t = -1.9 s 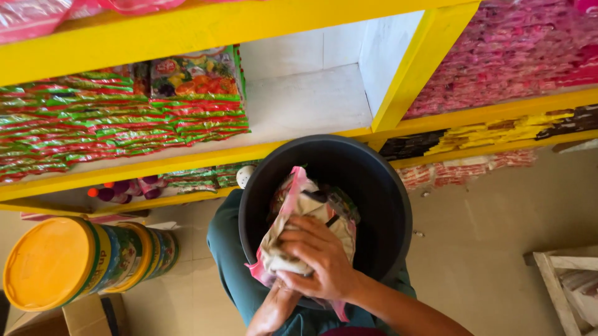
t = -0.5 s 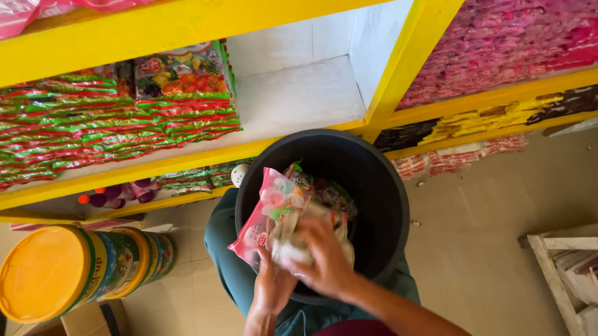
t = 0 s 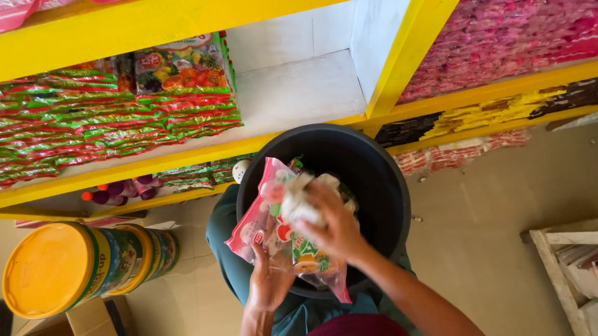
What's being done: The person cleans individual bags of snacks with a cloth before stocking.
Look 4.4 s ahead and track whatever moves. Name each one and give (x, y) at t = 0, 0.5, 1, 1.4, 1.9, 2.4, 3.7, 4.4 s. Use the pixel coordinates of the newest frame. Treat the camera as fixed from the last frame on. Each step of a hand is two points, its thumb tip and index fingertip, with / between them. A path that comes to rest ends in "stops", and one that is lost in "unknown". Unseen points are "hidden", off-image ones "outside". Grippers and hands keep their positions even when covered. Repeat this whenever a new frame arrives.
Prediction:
pink Yoogi jelly snack bag: (288, 231) (297, 224) (295, 230) (293, 217) (282, 215) (276, 222) (286, 237) (287, 237)
off-white wiping cloth: (308, 201) (348, 200) (333, 198) (302, 253) (313, 262) (314, 195) (304, 218) (306, 214)
left hand: (254, 245)/(282, 220) (245, 236)/(278, 217) (278, 245)/(290, 236) (269, 239)/(292, 230) (258, 231)/(284, 216) (267, 243)/(295, 223) (276, 252)/(308, 240) (278, 255)/(306, 240)
right hand: (301, 225)/(300, 198) (329, 188)/(324, 185) (315, 201)/(324, 182) (287, 276)/(289, 258) (298, 282)/(291, 266) (300, 202)/(307, 187) (307, 222)/(312, 197) (294, 227)/(298, 202)

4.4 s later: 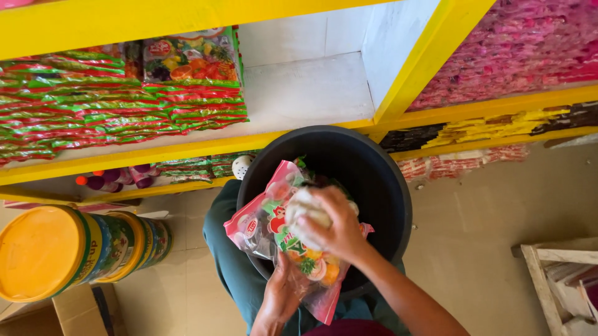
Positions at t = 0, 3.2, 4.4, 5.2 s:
pink Yoogi jelly snack bag: (290, 235) (334, 235) (329, 216) (296, 227)
off-white wiping cloth: (313, 215) (371, 224) (380, 205) (348, 190)
right hand: (300, 227)/(305, 202) (367, 225)/(351, 222) (372, 206)/(360, 197) (347, 187)/(345, 162)

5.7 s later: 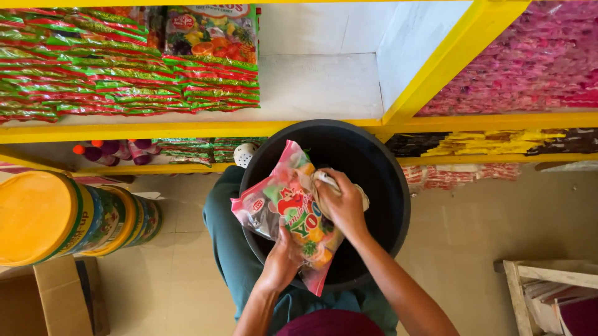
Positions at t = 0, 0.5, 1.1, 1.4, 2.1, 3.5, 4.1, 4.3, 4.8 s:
off-white wiping cloth: (335, 191) (346, 179) (341, 200) (308, 230) (306, 246) (364, 201) (344, 207) (323, 229) (326, 225)
left hand: (281, 226)/(301, 210) (282, 228)/(301, 214) (281, 225)/(300, 209) (278, 227)/(303, 221) (271, 221)/(301, 213) (273, 223)/(302, 214) (292, 231)/(322, 218) (298, 237)/(304, 218) (298, 239)/(302, 217)
right hand: (318, 185)/(319, 174) (342, 165)/(344, 153) (356, 184)/(350, 174) (303, 237)/(307, 213) (300, 260)/(304, 236) (357, 196)/(367, 187) (334, 205)/(345, 196) (316, 232)/(320, 218) (318, 228)/(322, 213)

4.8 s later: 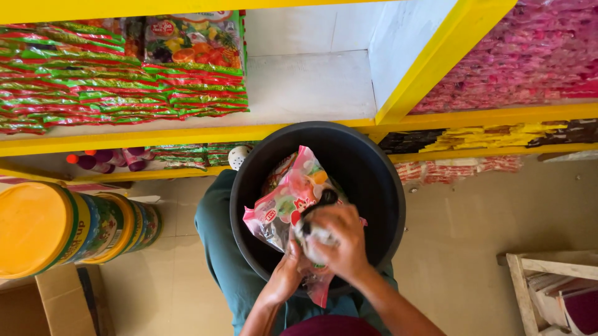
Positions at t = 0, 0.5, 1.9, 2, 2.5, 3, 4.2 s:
pink Yoogi jelly snack bag: (297, 215) (296, 213) (311, 224) (307, 234) (317, 243) (313, 246) (300, 227)
off-white wiping cloth: (318, 229) (312, 240) (303, 241) (314, 215) (345, 204) (345, 208) (300, 234)
left hand: (293, 243)/(297, 220) (277, 228)/(303, 229) (313, 274)/(320, 254) (316, 276)/(315, 234) (319, 275)/(304, 242) (275, 249)/(290, 227) (265, 244)/(298, 227)
right hand: (310, 231)/(313, 217) (309, 251)/(313, 230) (298, 250)/(298, 230) (310, 229)/(314, 210) (334, 199)/(339, 177) (334, 203)/(343, 181) (292, 241)/(297, 221)

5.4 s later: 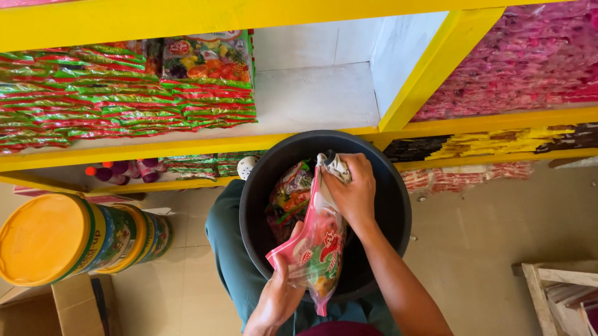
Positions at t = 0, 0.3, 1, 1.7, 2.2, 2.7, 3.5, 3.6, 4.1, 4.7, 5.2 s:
pink Yoogi jelly snack bag: (315, 243) (308, 250) (319, 249) (325, 231) (322, 238) (302, 239) (305, 241) (305, 241) (309, 249) (298, 248) (289, 241)
off-white wiping cloth: (335, 170) (327, 209) (364, 195) (346, 227) (344, 228) (348, 226) (364, 216) (362, 217) (384, 221) (324, 246) (331, 254)
left hand: (279, 257)/(301, 229) (274, 256)/(298, 226) (258, 252)/(289, 229) (339, 247)/(322, 217) (333, 233)/(320, 226) (308, 230)/(311, 224) (304, 233)/(305, 229) (304, 232)/(306, 228) (312, 240)/(313, 235) (303, 240)/(306, 235) (313, 251)/(313, 245)
right hand: (325, 168)/(335, 161) (318, 215)/(324, 201) (385, 206)/(354, 178) (332, 233)/(337, 216) (328, 236)/(334, 217) (346, 239)/(341, 203) (373, 200)/(357, 188) (384, 190)/(359, 189) (378, 195)/(377, 205) (319, 257)/(321, 228) (321, 265)/(326, 236)

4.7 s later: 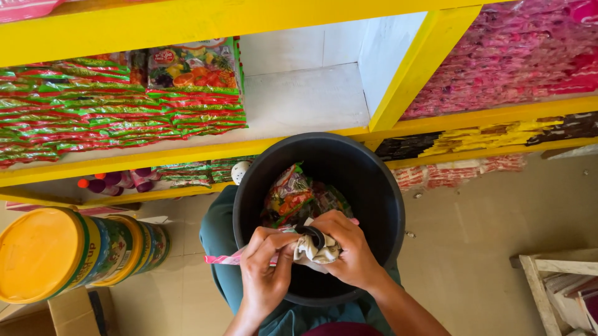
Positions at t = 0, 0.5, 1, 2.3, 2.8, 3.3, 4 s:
pink Yoogi jelly snack bag: (288, 250) (278, 244) (280, 250) (283, 244) (253, 246) (281, 246) (308, 203)
off-white wiping cloth: (314, 246) (321, 254) (321, 260) (342, 221) (368, 218) (346, 231) (363, 236)
left hand: (292, 241)/(295, 236) (302, 252)/(301, 247) (295, 251)/(298, 245) (265, 255)/(265, 252) (218, 257)/(210, 258) (265, 256)/(260, 255) (241, 195)/(232, 183)
right hand: (309, 258)/(310, 228) (312, 266)/(315, 237) (317, 262)/(315, 238) (342, 224)/(334, 208) (365, 214)/(369, 197) (336, 229)/(329, 212) (356, 219)/(354, 211)

